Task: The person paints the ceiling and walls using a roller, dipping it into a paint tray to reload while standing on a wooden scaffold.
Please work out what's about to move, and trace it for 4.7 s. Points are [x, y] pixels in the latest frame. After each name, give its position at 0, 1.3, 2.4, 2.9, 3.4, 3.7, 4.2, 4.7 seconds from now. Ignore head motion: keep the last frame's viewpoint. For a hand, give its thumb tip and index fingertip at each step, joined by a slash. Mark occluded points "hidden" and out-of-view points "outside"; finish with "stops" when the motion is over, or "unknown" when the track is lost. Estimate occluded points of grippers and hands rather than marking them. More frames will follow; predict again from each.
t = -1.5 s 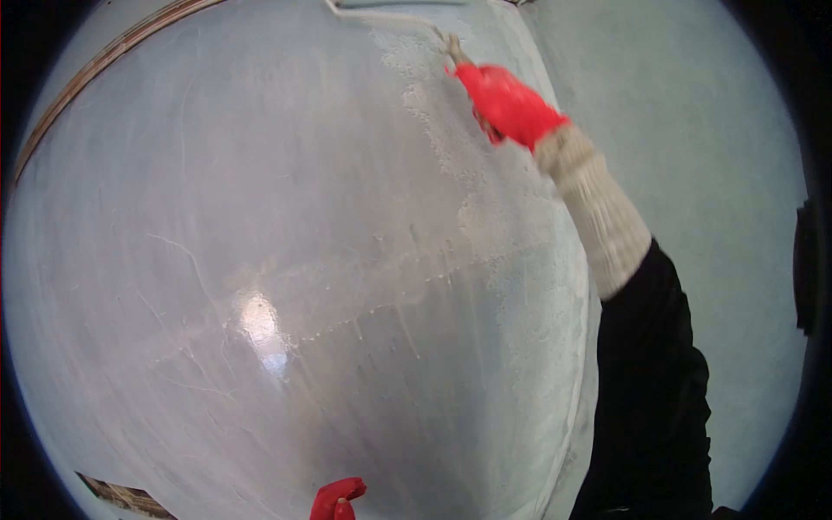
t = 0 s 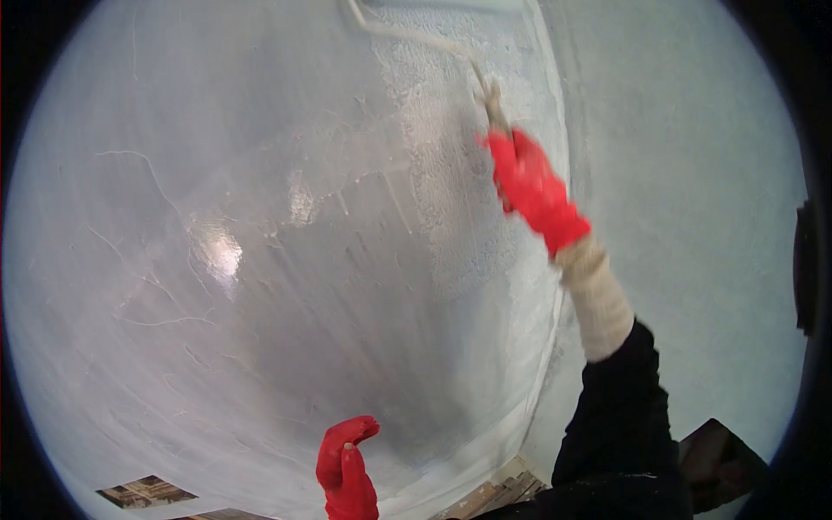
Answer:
paint roller: [426, 18] [493, 379] [510, 365] [471, 204] [445, 57] [474, 264] outside [414, 46]
left hand: [350, 441]/[363, 424] [355, 452]/[366, 443] [517, 444]/[514, 441] [553, 313]/[560, 313] [533, 353]/[493, 315] [522, 392]/[505, 366] [507, 421]/[489, 385] [409, 444]/[390, 416]
right hand: [493, 144]/[493, 157] [519, 443]/[527, 443] [550, 439]/[555, 429] [561, 364]/[562, 337] [527, 277]/[532, 223] [518, 396]/[523, 368] [531, 174]/[528, 115] outside

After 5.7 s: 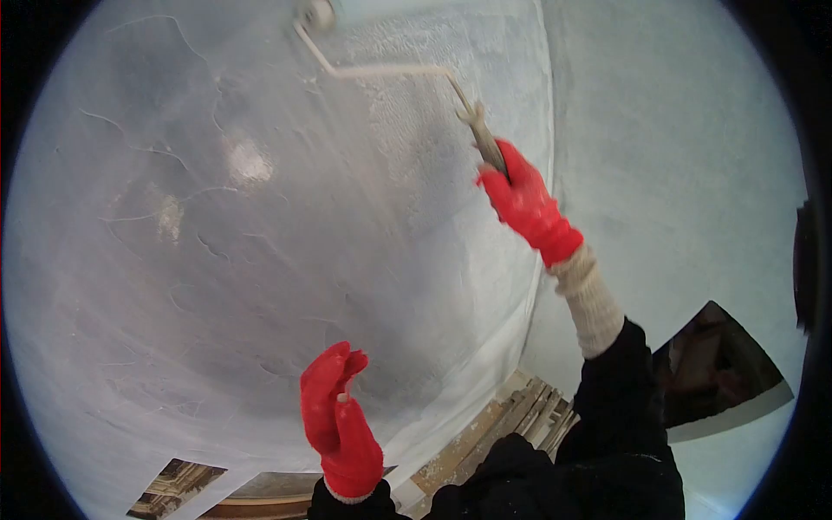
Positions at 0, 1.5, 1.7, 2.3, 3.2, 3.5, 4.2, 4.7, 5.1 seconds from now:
paint roller: [397, 10] [473, 335] [463, 302] hidden [289, 121] [391, 327] [360, 238] [435, 391] [441, 396]
left hand: [340, 396]/[340, 352] [370, 377]/[368, 353] [358, 382]/[355, 358] [261, 465]/[248, 444] [239, 505]/[229, 479] [247, 502]/[240, 475] [233, 491]/[228, 466] [286, 476]/[285, 455] [312, 470]/[310, 450]
right hand: [486, 173]/[483, 147] [521, 393]/[531, 389] [521, 372]/[529, 367] outside [370, 316]/[377, 308] [437, 419]/[441, 416] [418, 368]/[424, 363] [476, 440]/[487, 439] [474, 440]/[485, 439]

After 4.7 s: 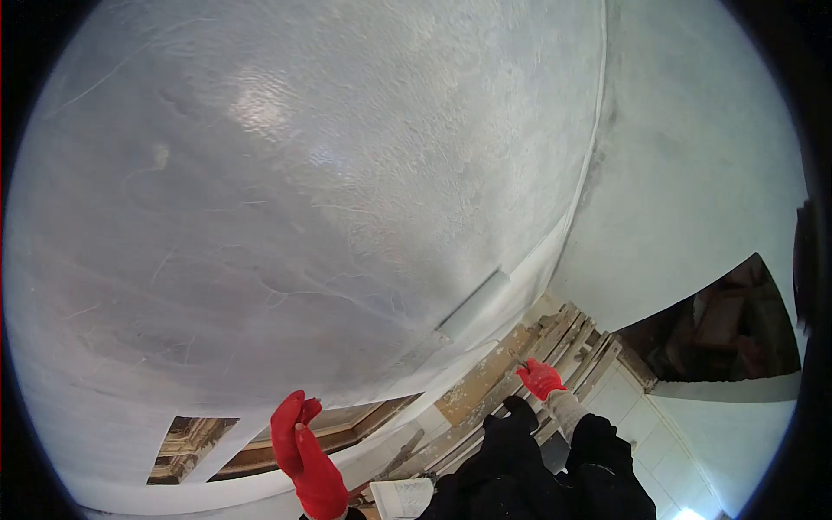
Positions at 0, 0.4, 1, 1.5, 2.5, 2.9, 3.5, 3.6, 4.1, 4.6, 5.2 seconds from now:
paint roller: [473, 307] [479, 314] [309, 109] hidden [239, 206] [334, 302] [344, 266] [382, 303] [428, 351] [420, 362] [368, 405]
left hand: [297, 425]/[296, 395] [331, 414]/[329, 387] [363, 402]/[352, 373] [233, 477]/[203, 459] [323, 448]/[314, 418] [408, 394]/[404, 365] [382, 367]/[398, 377] [418, 376]/[428, 384] [459, 384]/[466, 389] [455, 394]/[465, 395] [406, 428]/[409, 412]
right hand: [517, 366]/[528, 366] [514, 366]/[525, 365] [477, 323]/[464, 271] unknown

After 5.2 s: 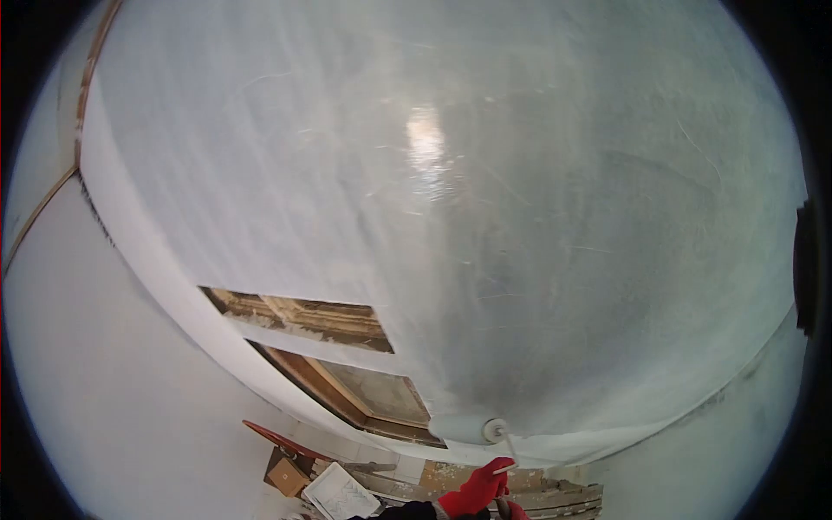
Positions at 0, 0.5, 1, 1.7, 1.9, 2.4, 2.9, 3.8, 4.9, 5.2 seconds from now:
paint roller: [471, 430] [507, 378] [509, 354] [510, 333] [522, 249] [516, 318] hidden outside [521, 345] [491, 413]
left hand: [504, 470]/[516, 461] [521, 430]/[526, 438] [530, 425]/[536, 405] [418, 443]/[418, 414] [420, 452]/[423, 423] [385, 435]/[385, 411] [392, 428]/[389, 407] [387, 430]/[384, 407] [347, 433]/[356, 425] [359, 432]/[371, 427]
right hand: [491, 512]/[501, 502] [497, 485]/[506, 473] [505, 467]/[531, 446] [487, 447]/[513, 428] [501, 424]/[531, 398] [482, 435]/[511, 418] outside [596, 105]/[636, 55] [497, 449]/[523, 434] [477, 485]/[498, 473]

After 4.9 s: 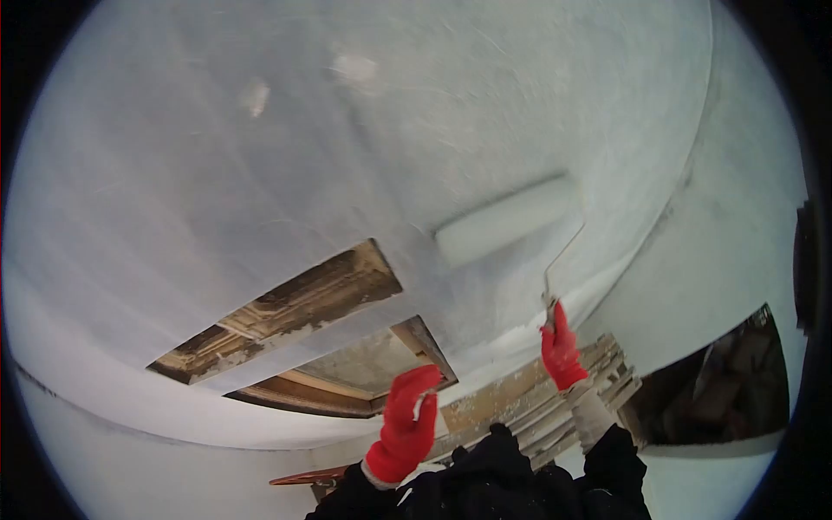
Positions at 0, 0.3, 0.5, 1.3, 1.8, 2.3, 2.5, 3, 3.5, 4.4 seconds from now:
paint roller: [507, 221] [500, 309] [498, 328] [487, 277] [493, 317] [483, 331] [474, 323] [472, 342] [471, 208] hidden
left hand: [430, 393]/[436, 376] [427, 390]/[437, 375] [432, 394]/[443, 379] [456, 384]/[465, 367] [440, 390]/[450, 375] [435, 395]/[445, 380] [434, 396]/[441, 382] [409, 401]/[413, 389] [379, 402]/[379, 386] [312, 404]/[300, 394]
right hand: [546, 322]/[558, 294] [535, 377]/[545, 355] [535, 385]/[541, 373] [543, 361]/[549, 342] [532, 385]/[540, 368] [519, 397]/[526, 385] [511, 397]/[520, 381] [501, 407]/[508, 396] [521, 346]/[531, 315] unknown

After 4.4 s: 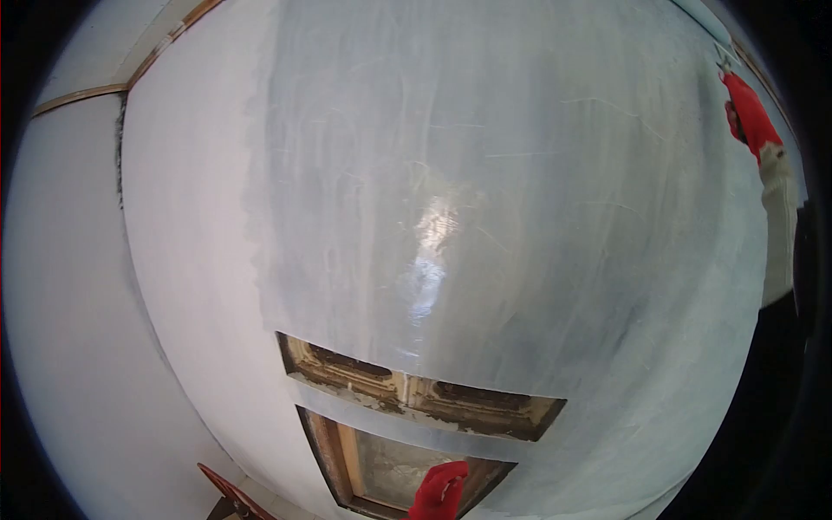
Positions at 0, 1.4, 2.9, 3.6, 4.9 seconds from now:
paint roller: [702, 18] [774, 173] [795, 211] [726, 309] [742, 310]
left hand: [460, 477]/[463, 466] [524, 483]/[529, 475] [720, 395]/[724, 382] [651, 470]/[656, 464] [684, 457]/[685, 457]
right hand: [725, 71]/[722, 78] [766, 210]/[762, 199] [787, 241]/[787, 225] [701, 415]/[719, 395] [720, 409]/[735, 389]

